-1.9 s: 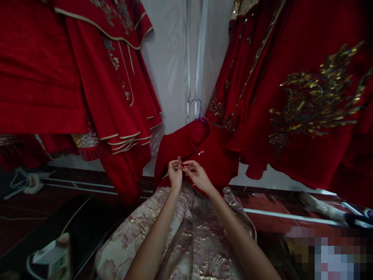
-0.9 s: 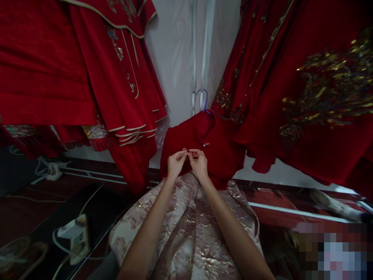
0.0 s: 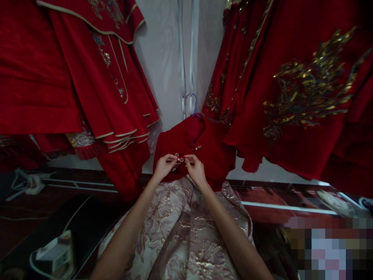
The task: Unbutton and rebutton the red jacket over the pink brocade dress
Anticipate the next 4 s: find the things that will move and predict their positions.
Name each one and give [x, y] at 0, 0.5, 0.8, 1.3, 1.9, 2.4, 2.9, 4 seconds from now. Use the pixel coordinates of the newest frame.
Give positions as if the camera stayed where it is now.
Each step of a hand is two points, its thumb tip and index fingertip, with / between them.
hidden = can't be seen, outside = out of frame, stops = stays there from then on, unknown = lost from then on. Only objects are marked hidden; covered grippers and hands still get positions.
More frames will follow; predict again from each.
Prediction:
left hand: [176, 161]/[177, 159] [176, 177]/[177, 171] [176, 176]/[174, 169] [179, 169]/[178, 166] stops
right hand: [188, 159]/[185, 157] [199, 175]/[195, 172] [195, 178]/[194, 174] [191, 181]/[191, 173] [179, 171]/[178, 166] [181, 168]/[180, 166] stops

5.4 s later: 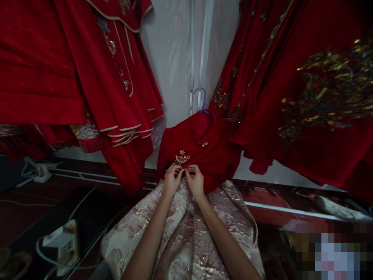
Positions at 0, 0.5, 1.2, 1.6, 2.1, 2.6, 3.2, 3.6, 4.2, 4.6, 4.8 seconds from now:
left hand: [183, 170]/[183, 168] [184, 171]/[184, 169] [186, 172]/[184, 173] [184, 158]/[184, 157] [185, 155]/[187, 154] [199, 152]/[201, 148] [202, 147]/[204, 144] [204, 146]/[205, 147] [202, 144]/[202, 146] [200, 139]/[202, 140] [196, 148]/[191, 149]
right hand: [188, 169]/[188, 167] [189, 169]/[189, 168] [189, 172]/[190, 171] [200, 182]/[200, 180] [201, 183]/[201, 181] [203, 190]/[202, 187] [197, 197]/[195, 192] [194, 195]/[193, 191] [202, 157]/[201, 155] [206, 125]/[207, 124] [195, 126]/[196, 126]

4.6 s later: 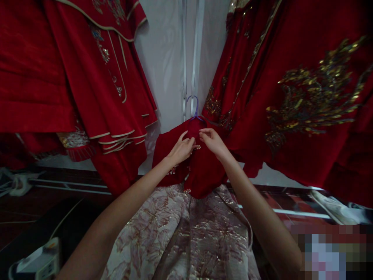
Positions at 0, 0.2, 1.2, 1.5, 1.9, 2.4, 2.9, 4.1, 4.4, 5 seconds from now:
short red jacket with floral clasps: [195, 156] [194, 155] [194, 140] [204, 145] [186, 156] [157, 174] stops
pink brocade dress: [182, 232] [182, 232] [182, 232] [182, 232] [182, 232] [196, 225] [191, 212] [197, 212] [197, 217] [195, 221]
left hand: [194, 146]/[196, 146] [190, 154]/[186, 155] [163, 146]/[162, 147] [161, 141]/[161, 150] [164, 160]/[175, 169] [169, 136]/[170, 138] [157, 142]/[156, 147] [198, 151]/[201, 153] [199, 154]/[202, 157] [197, 146]/[201, 148]
right hand: [199, 132]/[200, 130] [189, 133]/[190, 132] [217, 126]/[223, 130] [216, 126]/[225, 144] unknown

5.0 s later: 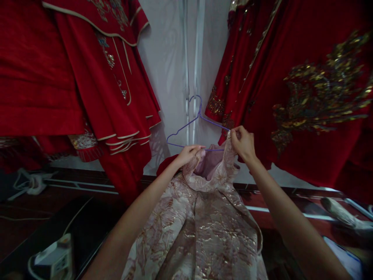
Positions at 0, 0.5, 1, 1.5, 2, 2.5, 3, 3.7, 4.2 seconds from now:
pink brocade dress: [197, 218] [188, 216] [185, 218] [183, 218] [185, 216] [181, 218] [186, 217] [191, 216] [192, 213]
left hand: [200, 146]/[205, 148] [154, 143]/[156, 146] [153, 147]/[155, 150] [152, 144]/[155, 147] [169, 129]/[172, 134] [170, 134]/[172, 140] [160, 143]/[160, 143] [161, 145]/[162, 148] [161, 141]/[161, 142]

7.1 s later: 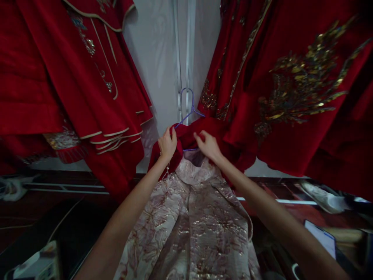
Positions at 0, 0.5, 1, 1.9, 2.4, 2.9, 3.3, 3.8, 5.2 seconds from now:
short red jacket with floral clasps: [191, 138] [190, 131] [190, 144] [189, 152] [190, 153] [191, 153] [190, 153] [190, 153] [190, 149]
left hand: [173, 130]/[172, 127] [158, 136]/[157, 131] [191, 150]/[192, 144] [189, 152]/[189, 150] [190, 151]/[191, 149] [192, 152]/[192, 152] [192, 153]/[193, 153] [190, 154]/[190, 154] [192, 151]/[192, 152]
right hand: [197, 133]/[200, 139] [218, 138]/[223, 136] [194, 144]/[198, 149] [194, 147]/[197, 148] [194, 148]/[198, 148] [195, 149]/[196, 148] [196, 151]/[196, 148] [194, 152]/[194, 148] [195, 149]/[193, 142]

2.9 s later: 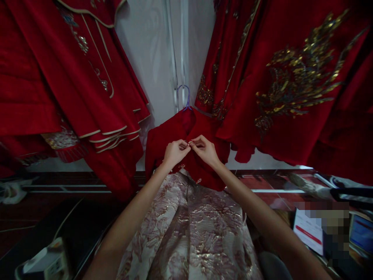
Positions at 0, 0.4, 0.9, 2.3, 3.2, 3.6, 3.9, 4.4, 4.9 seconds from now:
left hand: [189, 147]/[189, 148] [190, 149]/[190, 149] [188, 150]/[188, 149] [189, 147]/[189, 148] [190, 155]/[192, 146] [171, 159]/[167, 155] [173, 159]/[170, 155] stops
right hand: [192, 144]/[193, 143] [193, 146]/[193, 144] [192, 147]/[191, 143] [192, 144]/[190, 138] [205, 159]/[207, 158] [190, 172]/[193, 163] [178, 159]/[184, 154] [176, 155]/[178, 151] [178, 153]/[177, 152]

